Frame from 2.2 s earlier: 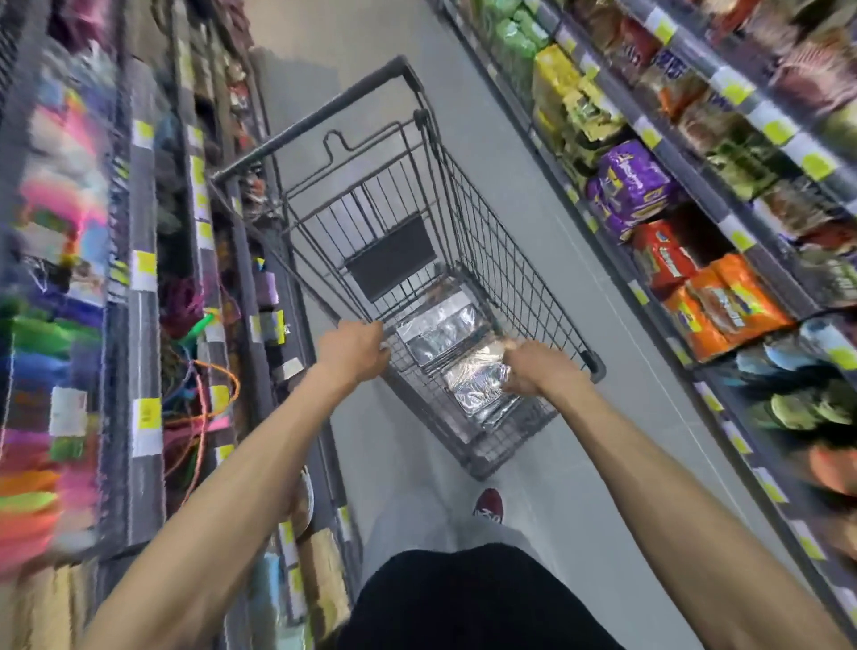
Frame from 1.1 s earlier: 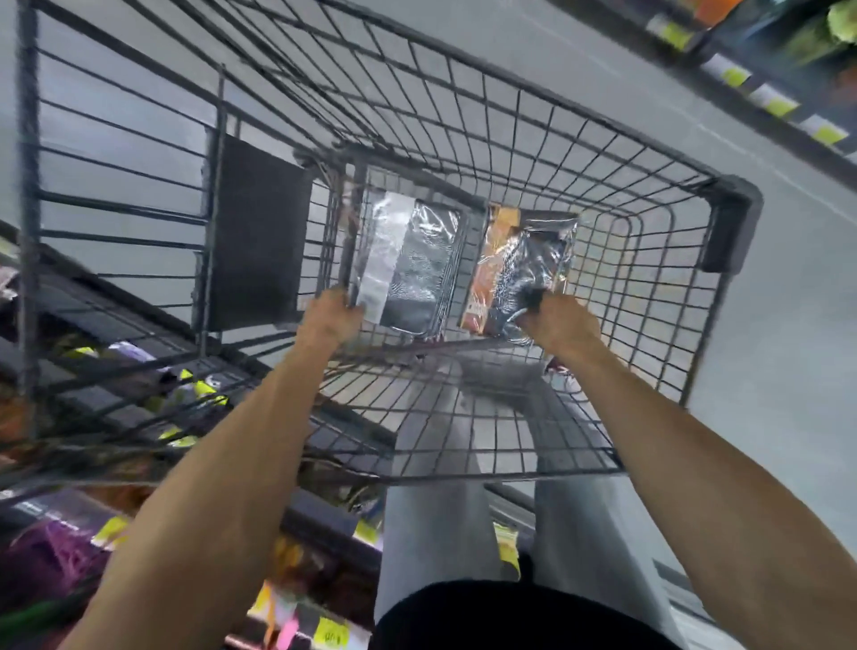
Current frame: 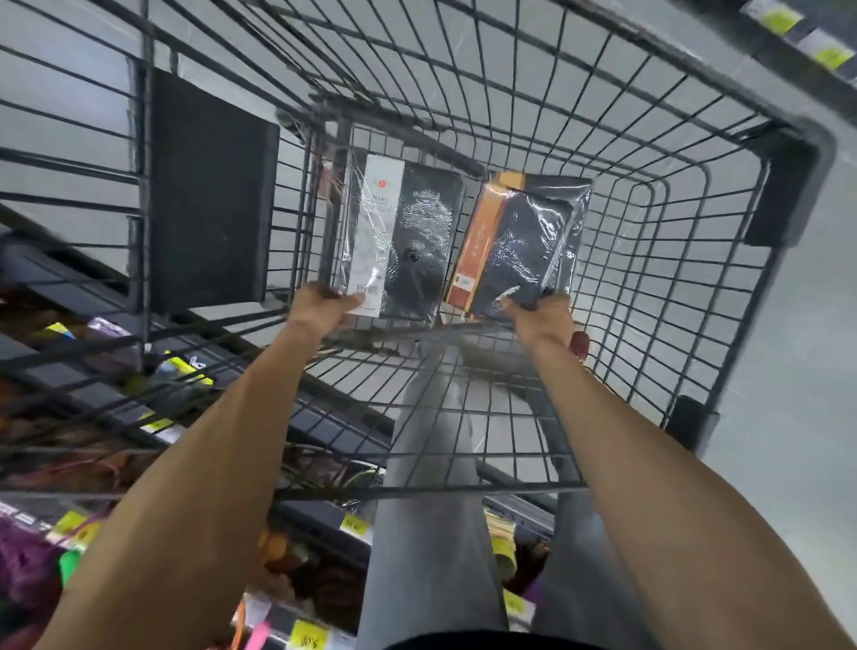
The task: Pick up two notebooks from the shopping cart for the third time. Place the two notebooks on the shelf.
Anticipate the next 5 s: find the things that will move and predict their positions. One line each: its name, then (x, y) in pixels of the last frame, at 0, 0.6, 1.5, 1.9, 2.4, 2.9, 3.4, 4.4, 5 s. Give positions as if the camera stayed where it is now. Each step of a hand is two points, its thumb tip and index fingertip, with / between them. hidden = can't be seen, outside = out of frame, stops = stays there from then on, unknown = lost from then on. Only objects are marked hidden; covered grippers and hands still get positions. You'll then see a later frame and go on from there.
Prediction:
black notebook with white band: (402, 239) (402, 223) (208, 77) hidden hidden hidden hidden outside outside
black notebook with orange band: (509, 253) (522, 232) (659, 170) hidden hidden hidden hidden outside outside
left hand: (363, 296)/(345, 303) (353, 262)/(332, 244) (64, 277)/(15, 157) unknown
right hand: (503, 297)/(546, 304) (542, 290)/(565, 261) (767, 394)/(847, 299) unknown

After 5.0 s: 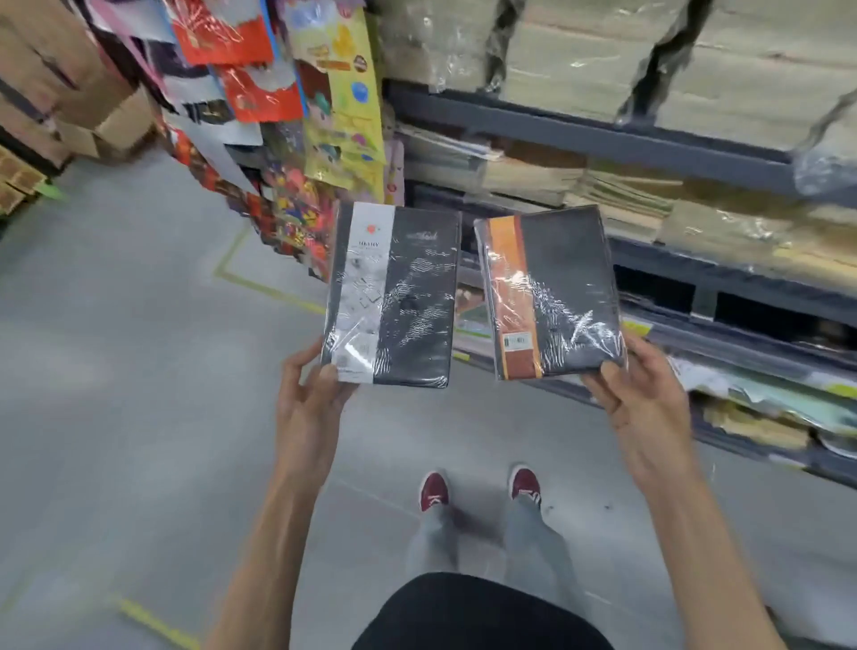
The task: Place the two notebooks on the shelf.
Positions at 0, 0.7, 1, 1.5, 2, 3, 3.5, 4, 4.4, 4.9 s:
black notebook with white band: (394, 295) (532, 319) (529, 314) (530, 291) (532, 286) (534, 276) (538, 264) (541, 257) stops
black notebook with orange band: (550, 293) (678, 370) (644, 350) (619, 313) (607, 308) (613, 294) (617, 282) stops
left hand: (335, 366)/(329, 344) (470, 366)/(471, 347) (475, 349)/(479, 334) (482, 319)/(482, 302) (491, 296)/(487, 291) (505, 282)/(492, 280) (511, 270)/(496, 265) (513, 264)/(497, 259) (513, 264)/(497, 257) (508, 271)/(495, 254)
right hand: (600, 366)/(614, 330) (712, 444)/(726, 415) (664, 411)/(678, 388) (633, 363)/(649, 347) (625, 347)/(635, 345) (631, 315)/(648, 317) (637, 300)/(651, 300) (640, 295)/(655, 294) (639, 296)/(654, 294) (632, 302)/(657, 305)

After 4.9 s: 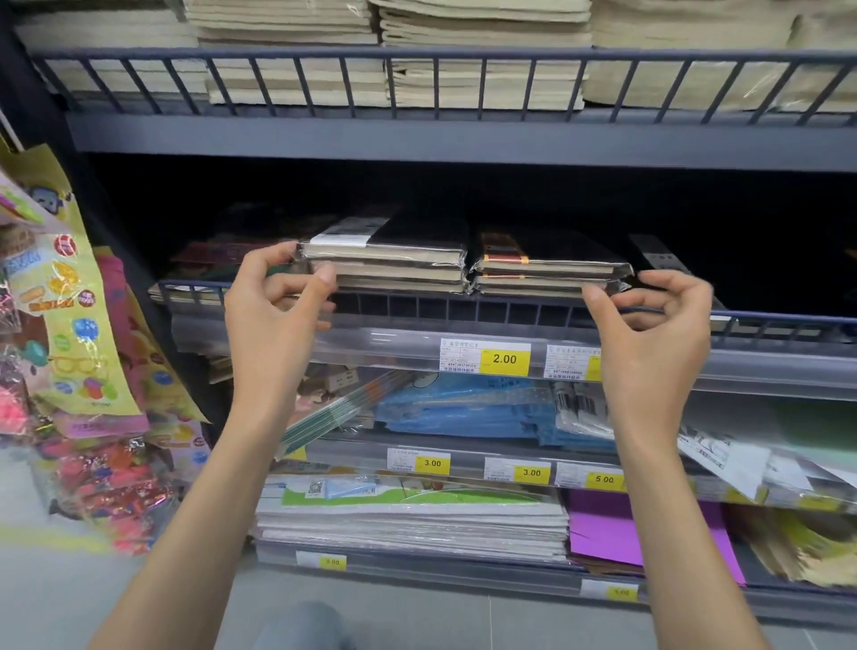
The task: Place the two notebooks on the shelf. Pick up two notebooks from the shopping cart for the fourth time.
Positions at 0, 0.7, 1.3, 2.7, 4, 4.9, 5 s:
left hand: (326, 266)/(296, 245) (320, 339)/(319, 313) outside/(402, 46) unknown
right hand: (596, 280)/(644, 276) (607, 364)/(613, 327) outside unknown

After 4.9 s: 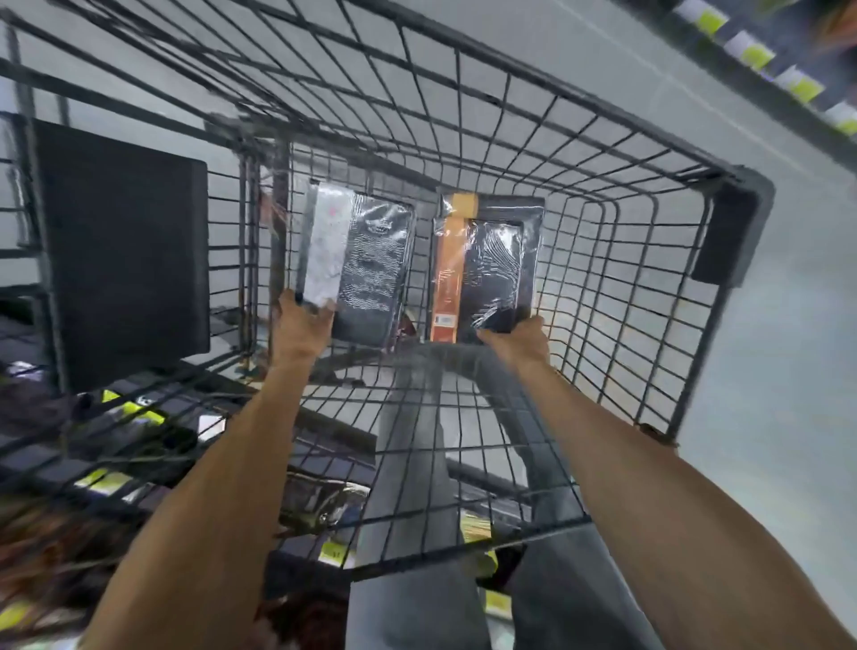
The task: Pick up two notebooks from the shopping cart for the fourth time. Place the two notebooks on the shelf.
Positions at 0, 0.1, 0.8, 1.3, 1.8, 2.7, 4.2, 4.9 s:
black notebook with white band: (356, 265) (354, 265) (355, 269) (332, 325) (179, 359) hidden outside outside
black notebook with orange band: (475, 281) (471, 277) (473, 273) (490, 276) (544, 273) hidden outside outside
left hand: (337, 298)/(295, 301) (336, 306)/(297, 306) (312, 326)/(297, 314) (266, 369)/(258, 321) (42, 463)/(7, 379) unknown
right hand: (473, 330)/(524, 323) (466, 329)/(495, 333) (509, 320)/(529, 288) (547, 331)/(554, 277) (651, 453)/(690, 351) unknown

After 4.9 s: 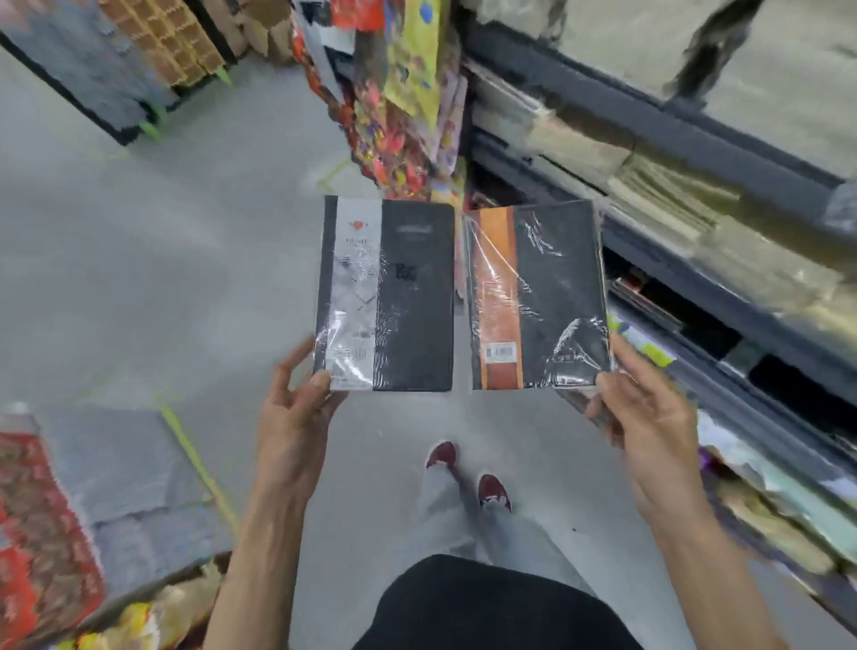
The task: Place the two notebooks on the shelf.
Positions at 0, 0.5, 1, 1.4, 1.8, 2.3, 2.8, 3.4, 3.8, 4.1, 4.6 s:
black notebook with white band: (386, 295) (489, 272) (532, 276) (544, 268) (555, 264) (552, 272) (553, 265) (571, 250) (578, 245) stops
black notebook with orange band: (538, 296) (591, 335) (618, 334) (621, 321) (622, 312) (604, 330) (605, 327) (633, 306) (640, 299) stops
left hand: (328, 377)/(319, 341) (425, 300)/(430, 282) (471, 291)/(477, 276) (489, 276)/(497, 262) (503, 263)/(510, 254) (504, 274)/(506, 264) (512, 269)/(507, 255) (533, 251)/(525, 245) (542, 246)/(532, 238) stops
right hand: (597, 379)/(611, 335) (604, 417)/(634, 390) (618, 400)/(645, 390) (622, 381)/(649, 371) (628, 363)/(647, 354) (612, 363)/(635, 361) (622, 353)/(645, 355) (652, 327)/(668, 333) (660, 320)/(678, 324) stops

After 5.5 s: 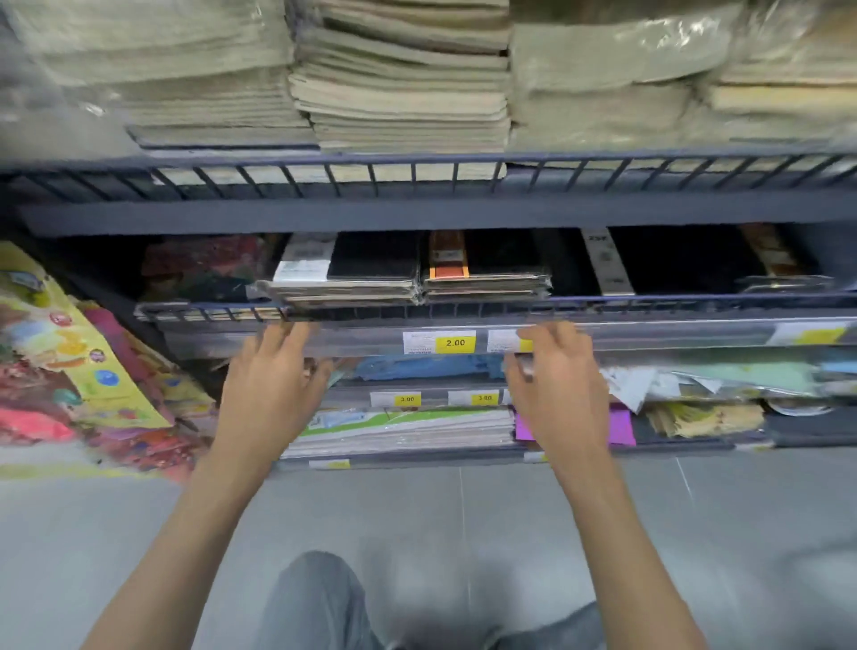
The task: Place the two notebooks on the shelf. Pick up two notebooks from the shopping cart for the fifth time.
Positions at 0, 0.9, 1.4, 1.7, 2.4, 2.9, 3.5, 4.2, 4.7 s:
left hand: (321, 370)/(306, 338) (617, 268)/(559, 203) unknown
right hand: (516, 357)/(527, 341) outside unknown

